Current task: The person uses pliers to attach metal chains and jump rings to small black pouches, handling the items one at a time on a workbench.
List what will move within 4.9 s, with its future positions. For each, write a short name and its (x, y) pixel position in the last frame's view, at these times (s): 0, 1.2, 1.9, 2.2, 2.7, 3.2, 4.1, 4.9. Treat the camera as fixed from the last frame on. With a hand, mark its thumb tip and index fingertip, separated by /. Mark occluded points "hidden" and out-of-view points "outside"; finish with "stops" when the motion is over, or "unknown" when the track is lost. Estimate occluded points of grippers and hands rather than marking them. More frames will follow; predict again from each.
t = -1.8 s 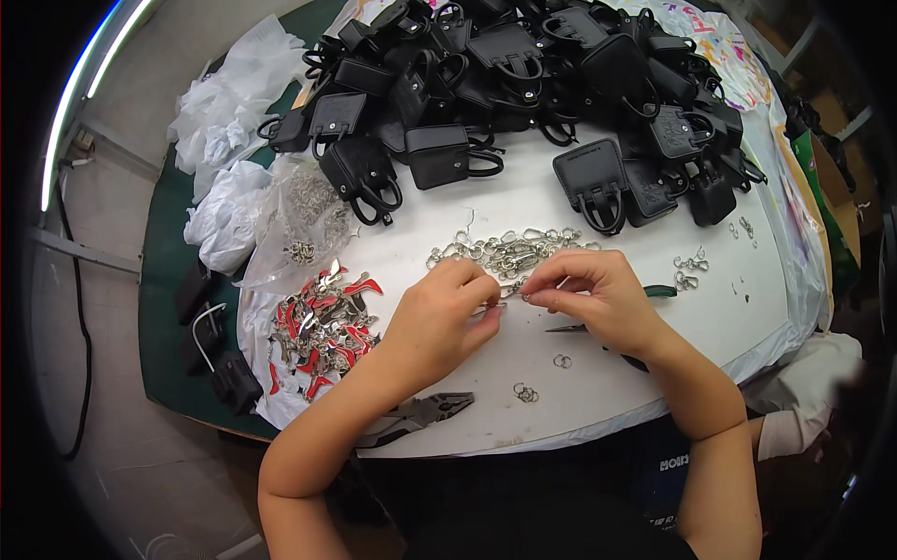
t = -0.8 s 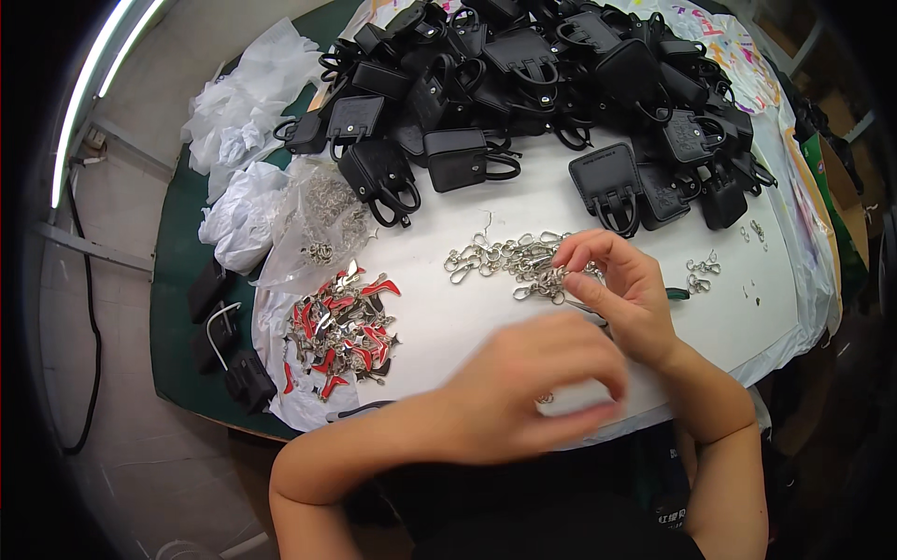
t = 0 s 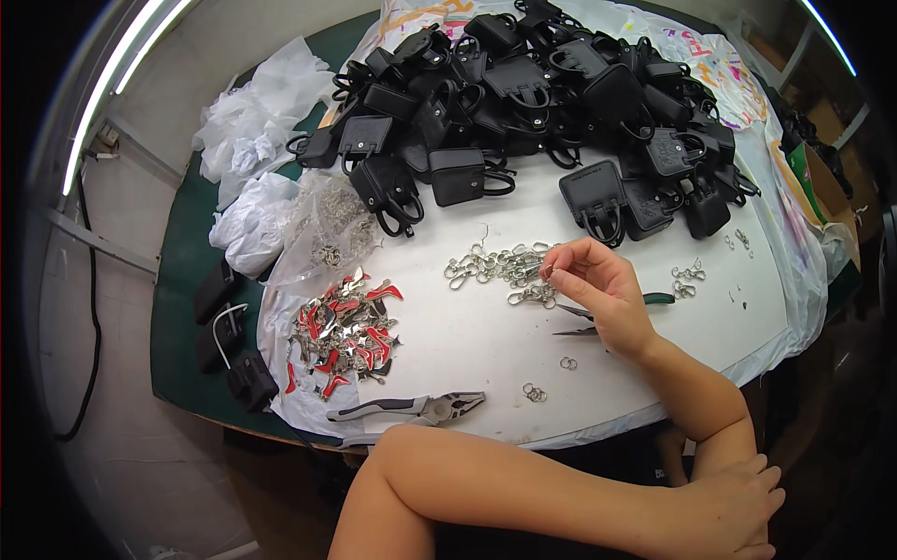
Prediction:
small black pouch: (462, 175) (486, 343) (487, 365) (495, 369) (472, 399) (475, 392) (470, 405) (438, 436)
gray-handled combination pliers: (425, 410) (425, 410) (425, 410) (423, 415) (363, 422) (422, 431) (383, 430) (381, 453)
green-handled needle-nose pliers: (617, 322) (617, 322) (617, 322) (617, 322) (617, 322) (617, 322) (627, 322) (542, 433)
silver clasp with chain: (549, 276) hidden hidden hidden (509, 356) (514, 360) (473, 389) (461, 424)
small metal jump ring: (548, 270) (532, 364) (541, 357) (533, 370) (520, 389) (509, 405) (467, 413) (454, 447)
left hand: outside/(752, 512) (471, 337)/(480, 298) (494, 405)/(464, 334) (425, 437)/(406, 410) (375, 455)/(347, 438) (396, 466)/(370, 448) (367, 451)/(345, 412) (352, 472)/(338, 426)
right hand: (554, 278)/(554, 272) (540, 373)/(542, 361) (536, 359)/(541, 346) (528, 362)/(531, 357) (508, 398)/(511, 390) (506, 407)/(515, 400) (641, 354)/(647, 298) (580, 451)/(575, 386)

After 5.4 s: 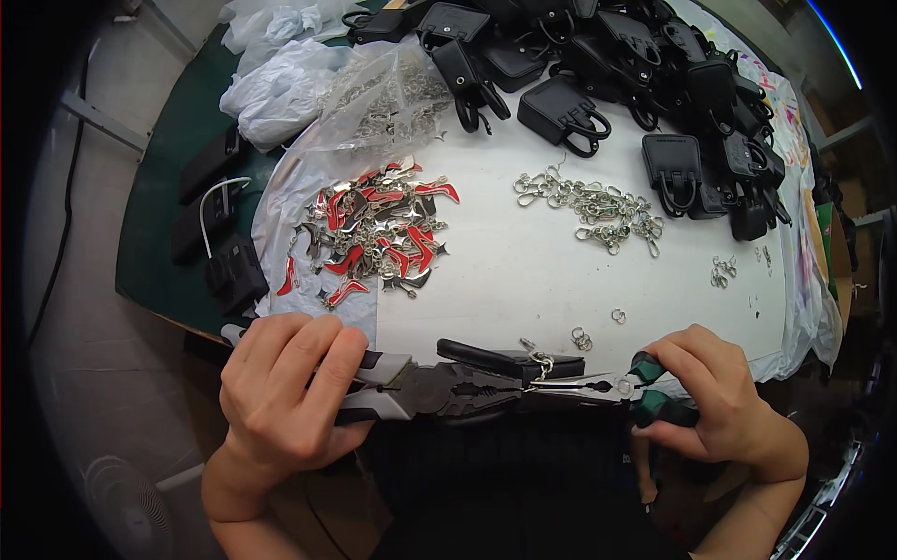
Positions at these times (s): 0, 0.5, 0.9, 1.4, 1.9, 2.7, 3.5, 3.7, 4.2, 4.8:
small black pouch: (507, 370) (522, 357) (560, 331) (550, 291) stops
gray-handled combination pliers: (406, 389) (424, 377) (437, 346) (445, 346) stops
green-handled needle-nose pliers: (634, 388) (641, 374) (677, 335) (674, 287) stops
silver clasp with chain: (538, 358) (551, 348) (598, 314) hidden hidden hidden hidden hidden hidden hidden
red high-heel charm with chain: hidden hidden hidden hidden hidden hidden (544, 176) (551, 181) (526, 179) (678, 219)
small metal jump ring: (528, 388) (538, 376) (579, 333) hidden hidden hidden hidden hidden hidden hidden
small metal jump ring: (619, 318) (619, 318) (619, 318) (619, 318) (611, 324) (616, 252) (559, 233) (556, 231) (588, 219) (690, 214)
left hand: (351, 399)/(352, 334) (393, 386)/(377, 337) (446, 374)/(424, 321) (516, 305)/(541, 257) (477, 253)/(513, 208) (405, 269)/(402, 239) (527, 176)/(546, 184) (534, 185)/(554, 191) (524, 193)/(545, 196) (535, 298)/(507, 234)
right hand: (631, 430)/(647, 353) (642, 411)/(663, 334) (665, 375)/(688, 305) (664, 312)/(681, 267) (611, 331)/(617, 321) (636, 277)/(628, 265) (564, 240)/(562, 233) (561, 241)/(560, 237) (591, 226)/(594, 222) (682, 218)/(685, 213)

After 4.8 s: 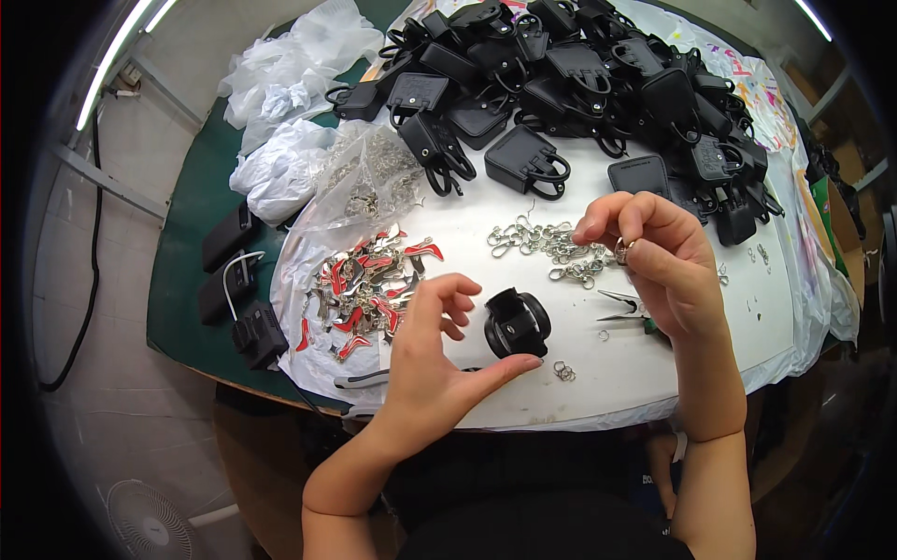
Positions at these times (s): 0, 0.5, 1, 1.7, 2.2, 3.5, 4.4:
small black pouch: (517, 325) (505, 336) (521, 347) (525, 347) (531, 349) (534, 353) (511, 367)
gray-handled combination pliers: (367, 384) (367, 384) (367, 384) (367, 384) (367, 384) (436, 385) (442, 409)
small metal jump ring: (624, 248) (522, 353) hidden hidden hidden hidden hidden
left hand: (509, 340)/(472, 288) (501, 299)/(506, 278) (526, 328)/(523, 300) (526, 328)/(522, 301) (535, 337)/(525, 298) (436, 406)/(410, 395) (415, 442)/(402, 415)
right hand: (620, 251)/(623, 246) (536, 358)/(536, 350) (539, 320)/(531, 302) (537, 332)/(532, 310) (538, 327)/(533, 307) (585, 381)/(574, 367) (558, 414)/(541, 397)

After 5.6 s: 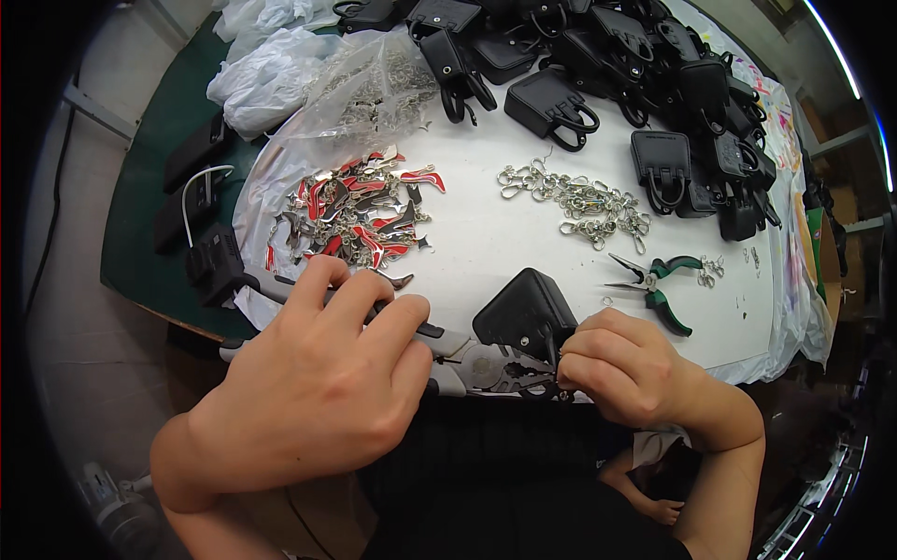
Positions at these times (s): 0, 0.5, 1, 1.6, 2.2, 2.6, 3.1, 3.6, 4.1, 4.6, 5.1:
small black pouch: (524, 322) (508, 326) (495, 336) (482, 329) (490, 326) (549, 315) (463, 376) (231, 453) hidden hidden hidden
gray-handled combination pliers: (451, 364) (411, 359) (392, 363) (383, 364) (395, 358) (422, 353) (441, 338) stops
green-handled needle-nose pliers: (653, 283) (653, 286) (617, 379) (609, 382) (611, 370) (665, 355) (645, 313) (680, 259) stops
red high-heel charm with chain: hidden (554, 334) (539, 345) (535, 333) (539, 326) (598, 310) (503, 405) hidden hidden hidden hidden
silver clasp with chain: hidden hidden hidden hidden hidden hidden hidden hidden hidden (501, 229) (522, 249)
small metal jump ring: hidden (518, 374) (502, 383) (506, 369) (511, 360) (567, 349) (463, 385) hidden hidden hidden hidden
small metal jump ring: (607, 301) (607, 301) (607, 301) (607, 301) (607, 301) hidden hidden hidden (585, 287) (571, 250) (558, 263)
left hand: (379, 402)/(384, 367) (358, 380)/(382, 325) (355, 382)/(358, 330) (346, 383)/(355, 318) (376, 375)/(366, 322) (429, 370)/(406, 331) (465, 423)/(445, 401) (219, 446)/(215, 449) (507, 221)/(491, 201) (510, 209)/(502, 213) (523, 224)/(518, 229)
right hand: (568, 379)/(563, 361) (658, 326)/(674, 254) (612, 410)/(640, 333) (600, 425)/(621, 352) (603, 406)/(625, 338) (647, 397)/(683, 319) (639, 355)/(653, 292) (615, 314)/(615, 300) (589, 295)/(597, 286) (571, 252)/(564, 246) (562, 269)/(555, 258)

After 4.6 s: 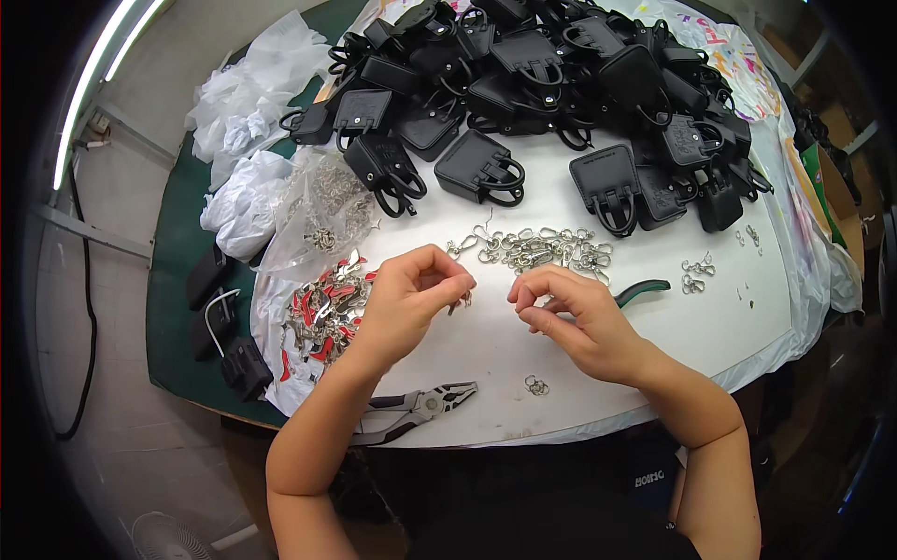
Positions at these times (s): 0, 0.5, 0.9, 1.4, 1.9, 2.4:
small black pouch: (478, 168) (478, 168) (478, 168) (478, 168) (485, 163) (470, 371)
silver clasp with chain: (461, 300) (468, 324) (474, 333) (481, 335) hidden hidden
small metal jump ring: (517, 311) (502, 329) (497, 330) (502, 328) (516, 342) (533, 360)
left hand: (464, 281)/(460, 284) (463, 301)/(463, 305) (469, 313)/(465, 318) (468, 337)/(462, 330) (494, 175)/(490, 162) (470, 371)/(462, 303)
right hand: (521, 311)/(515, 306) (512, 332)/(503, 322) (508, 332)/(503, 326) (508, 337)/(504, 328) (566, 280)/(572, 271) (540, 363)/(543, 353)

